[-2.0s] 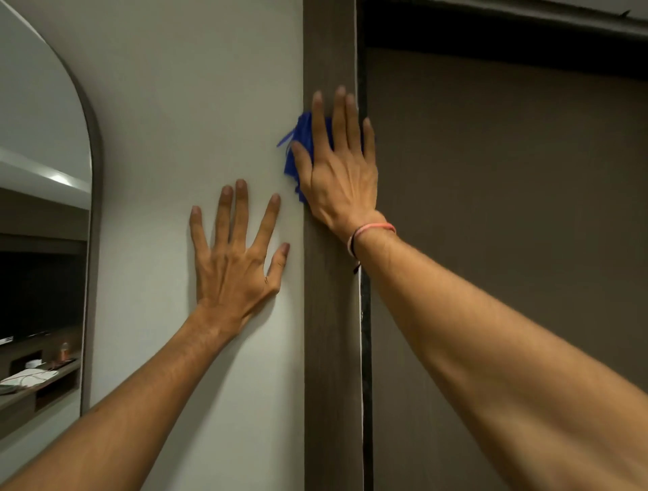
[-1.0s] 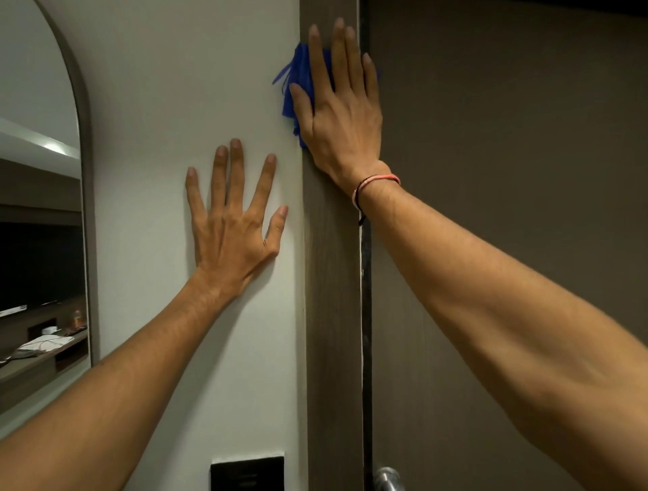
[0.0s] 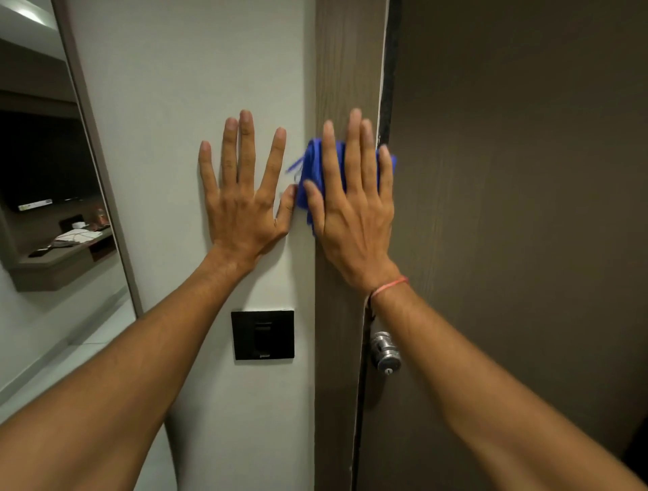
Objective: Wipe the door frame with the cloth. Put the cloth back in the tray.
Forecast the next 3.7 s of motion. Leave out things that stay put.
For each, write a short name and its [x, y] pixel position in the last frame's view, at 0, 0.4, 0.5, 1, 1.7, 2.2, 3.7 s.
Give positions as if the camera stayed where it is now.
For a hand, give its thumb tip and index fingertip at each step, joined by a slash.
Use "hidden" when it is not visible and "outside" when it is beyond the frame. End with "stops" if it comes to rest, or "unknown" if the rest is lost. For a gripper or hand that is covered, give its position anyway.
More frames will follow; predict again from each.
blue cloth: [340, 177] [340, 270] [338, 282] [343, 158] [362, 179] [617, 222] outside
left hand: [291, 179]/[267, 129] [288, 180]/[268, 128] [289, 180]/[269, 128] [288, 174]/[270, 128] [322, 175]/[305, 181] [582, 213]/[556, 226] outside
right hand: [313, 169]/[338, 124] [313, 275]/[333, 234] [315, 291]/[332, 251] [312, 164]/[344, 111] [352, 169]/[405, 161] outside outside

